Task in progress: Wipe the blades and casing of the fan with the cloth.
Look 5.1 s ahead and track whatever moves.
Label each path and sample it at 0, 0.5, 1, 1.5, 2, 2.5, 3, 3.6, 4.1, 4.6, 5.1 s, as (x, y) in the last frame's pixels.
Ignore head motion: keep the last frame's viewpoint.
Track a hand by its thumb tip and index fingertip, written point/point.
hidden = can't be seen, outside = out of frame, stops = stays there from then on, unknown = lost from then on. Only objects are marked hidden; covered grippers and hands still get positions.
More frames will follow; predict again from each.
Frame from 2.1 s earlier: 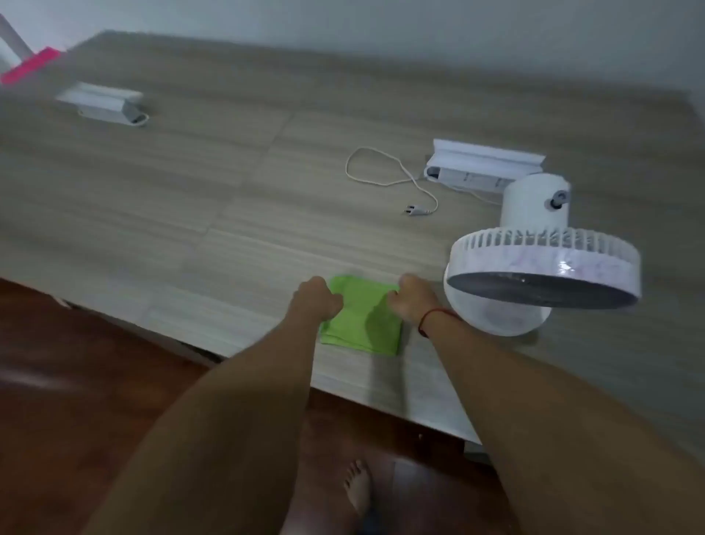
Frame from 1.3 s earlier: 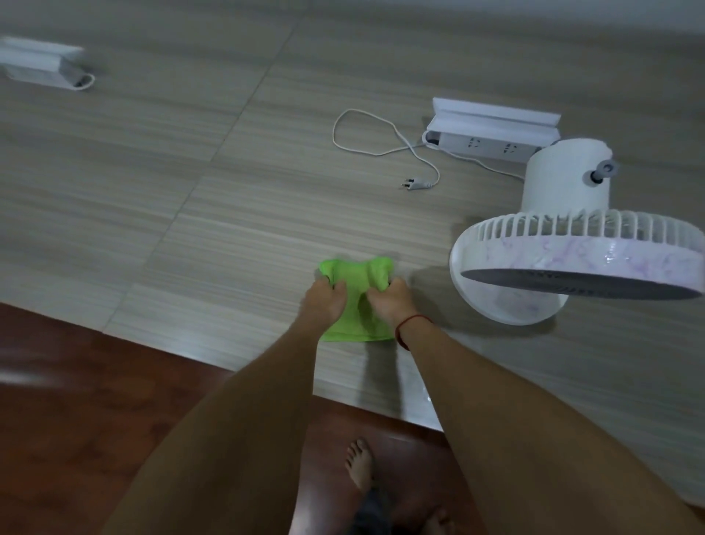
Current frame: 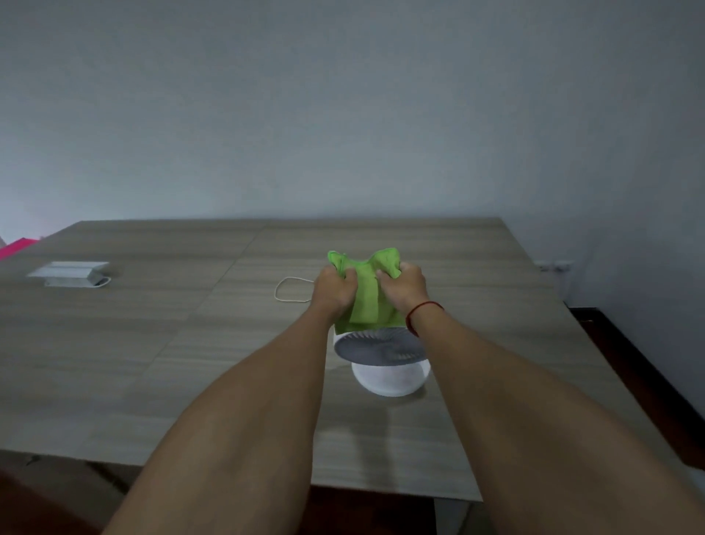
green cloth: (367, 290) (423, 310) (417, 325) (413, 320) (423, 330) (417, 316) (424, 320) (432, 346) (396, 320) (413, 325) (386, 314)
white desk fan: (386, 344) (386, 344) (389, 332) (387, 331) (388, 331) (386, 332) (389, 330) (392, 330) (386, 331) (392, 337) (392, 337)
left hand: (349, 267)/(348, 280) (405, 296)/(395, 303) (379, 301)/(369, 297) (375, 302)/(368, 300) (377, 305)/(366, 297) (370, 305)/(360, 308) (374, 305)/(366, 308) (370, 306)/(365, 314) (370, 298)/(366, 316) (405, 307)/(391, 307) (358, 297)/(349, 299)
right hand: (378, 272)/(381, 277) (434, 291)/(436, 297) (435, 317)/(465, 299) (405, 307)/(428, 298) (438, 309)/(426, 317) (415, 295)/(410, 300) (434, 301)/(421, 307) (440, 318)/(434, 327) (409, 288)/(396, 292) (422, 312)/(435, 325) (401, 292)/(402, 306)

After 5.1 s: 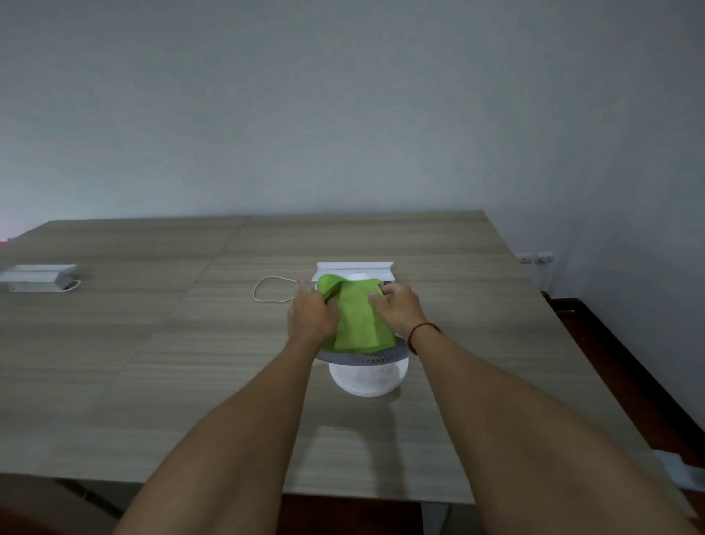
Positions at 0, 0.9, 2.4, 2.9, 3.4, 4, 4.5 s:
green cloth: (358, 315) (333, 316) (317, 327) (327, 309) (322, 346) (330, 307) (320, 332)
white desk fan: (365, 342) (365, 330) (352, 322) (353, 323) (351, 315) (357, 318) (353, 314)
left hand: (328, 299)/(320, 301) (347, 308)/(329, 290) (312, 301)/(316, 304) (325, 293)/(329, 293) (310, 310)/(331, 320) (326, 289)/(329, 291) (307, 302)/(321, 311)
right hand: (373, 292)/(373, 308) (384, 303)/(387, 316) (376, 287)/(374, 305) (353, 285)/(365, 281) (369, 284)/(372, 301) stops

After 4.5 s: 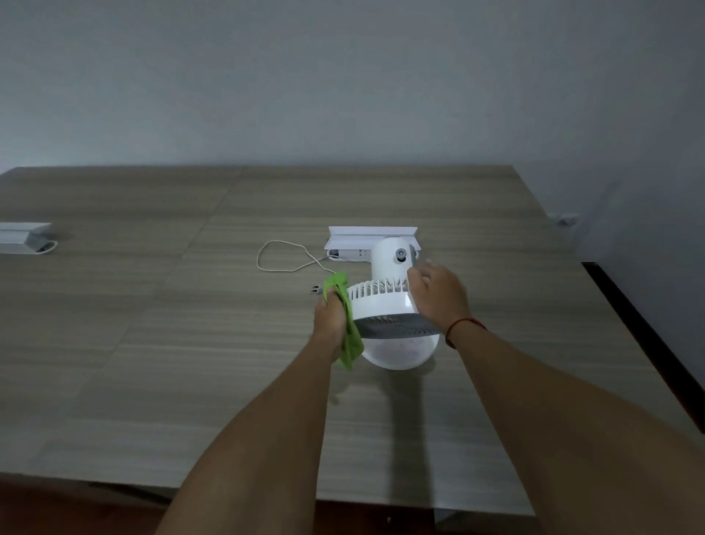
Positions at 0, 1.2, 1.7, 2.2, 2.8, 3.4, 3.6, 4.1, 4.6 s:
green cloth: (346, 320) (385, 294) (376, 295) (404, 280) (400, 285) (435, 282) (419, 279) (435, 291) (444, 297)
white desk fan: (392, 306) (400, 306) (401, 309) (401, 309) (399, 303) (397, 297) (393, 297) (401, 296) (402, 295)
left hand: (332, 286)/(346, 294) (396, 276)/(387, 255) (356, 281)/(349, 296) (387, 267)/(384, 281) (360, 281)/(374, 282) (356, 278)/(364, 271) (357, 271)/(360, 266) (369, 267)/(364, 263) (367, 264)/(366, 253)
right hand: (416, 273)/(422, 292) (429, 250)/(411, 280) (382, 280)/(387, 282) (437, 270)/(427, 266) (390, 281)/(395, 259) (449, 272)/(440, 275) (425, 271)/(427, 256) (447, 265)/(433, 273) (466, 273)/(452, 281)

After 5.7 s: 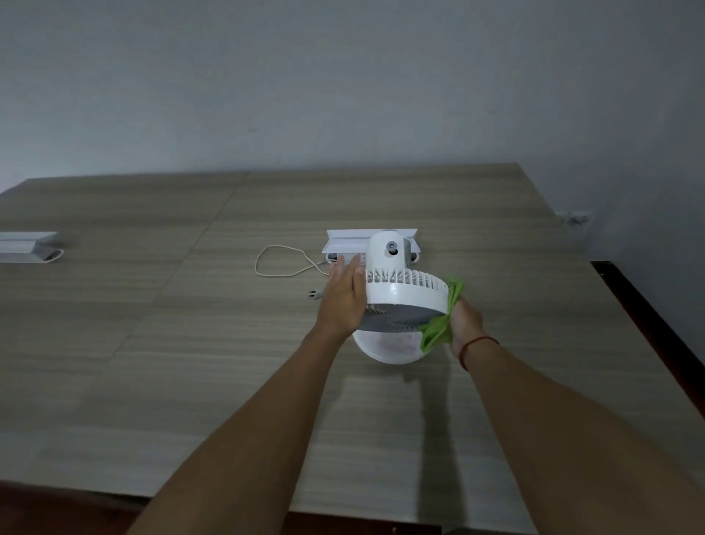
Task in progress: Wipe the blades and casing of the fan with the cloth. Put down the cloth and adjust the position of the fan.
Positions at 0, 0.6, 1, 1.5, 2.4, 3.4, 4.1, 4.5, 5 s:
green cloth: (442, 318) (396, 284) (400, 297) (399, 299) (365, 371) (377, 418) (380, 408) (380, 421) (380, 421)
left hand: (357, 270)/(356, 254) (353, 273)/(364, 271) (390, 277)/(360, 267) (367, 287)/(372, 284) (343, 346)/(349, 358) (373, 416)/(362, 394) (374, 423)/(364, 390) (351, 395)/(353, 399) (350, 328)/(351, 327)
right hand: (450, 290)/(436, 300) (383, 279)/(382, 263) (420, 283)/(430, 277) (426, 278)/(418, 277) (378, 355)/(375, 357) (396, 422)/(392, 416) (397, 432)/(398, 417) (414, 406)/(414, 399) (429, 340)/(430, 332)

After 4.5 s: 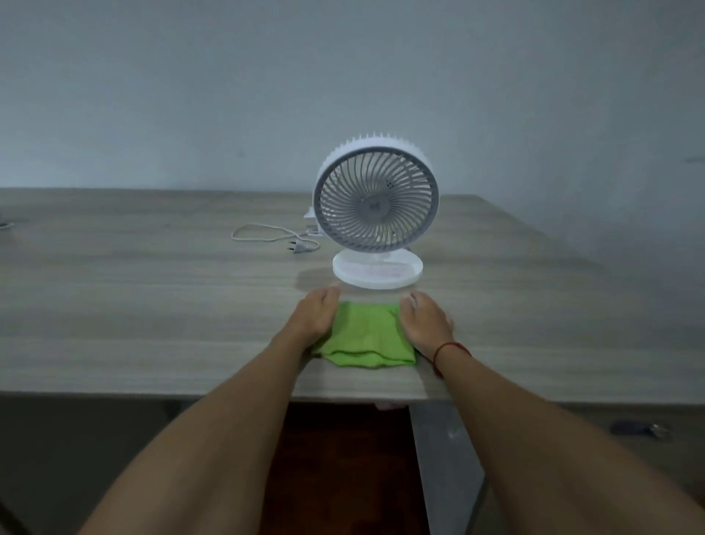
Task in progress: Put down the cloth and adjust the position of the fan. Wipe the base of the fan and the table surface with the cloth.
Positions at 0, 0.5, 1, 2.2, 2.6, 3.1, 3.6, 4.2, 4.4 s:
green cloth: (367, 334) (367, 334) (367, 334) (367, 334) (369, 347) (400, 321) (420, 324) (427, 311) (420, 316)
white desk fan: (377, 210) (375, 206) (373, 211) (377, 233) stops
left hand: (335, 289)/(335, 309) (332, 260)/(332, 270) (330, 268)/(325, 274) (327, 308)/(315, 328) (352, 343)/(337, 348) (353, 306)/(340, 307) (340, 310)/(310, 296) stops
right hand: (405, 298)/(404, 305) (414, 269)/(414, 269) (411, 268)/(411, 274) (420, 295)/(428, 310) (389, 342)/(400, 335) (439, 306)/(434, 295) (378, 314)/(381, 296) (388, 295)/(391, 285) (379, 305)/(379, 292)

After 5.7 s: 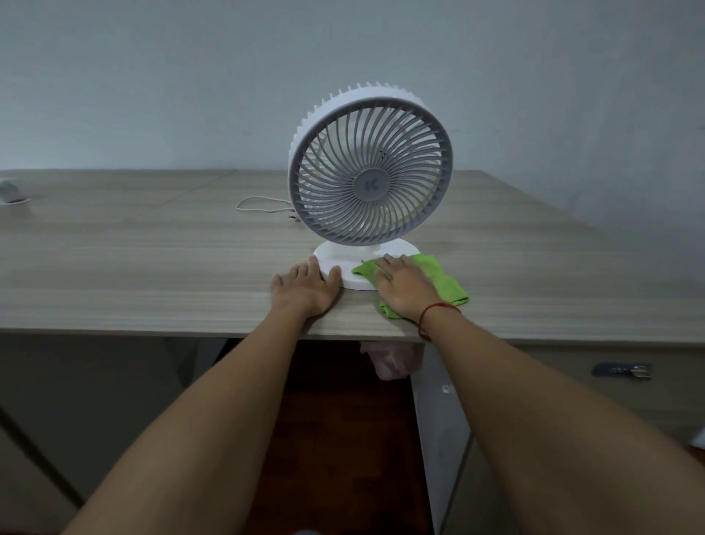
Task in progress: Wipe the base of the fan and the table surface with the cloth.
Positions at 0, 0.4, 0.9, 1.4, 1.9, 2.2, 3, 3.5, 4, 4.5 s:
green cloth: (415, 285) (443, 285) (422, 270) (430, 285) (411, 292) (410, 292) (373, 292) (351, 271) (351, 283) (341, 289)
left hand: (336, 268)/(310, 257) (338, 269)/(313, 257) (335, 268)/(310, 255) (337, 269)/(310, 258) (333, 264)/(317, 269) (386, 263)/(358, 295) (354, 273)/(357, 272) (330, 233)/(379, 265) (336, 260)/(324, 251) (371, 273)/(371, 264)
right hand: (377, 274)/(377, 260) (407, 267)/(406, 257) (380, 254)/(380, 250) (391, 267)/(395, 258) (375, 261)/(376, 265) (433, 273)/(458, 280) (396, 258)/(394, 267) (371, 237)/(356, 243) (369, 261)/(376, 257) (390, 270)/(387, 267)

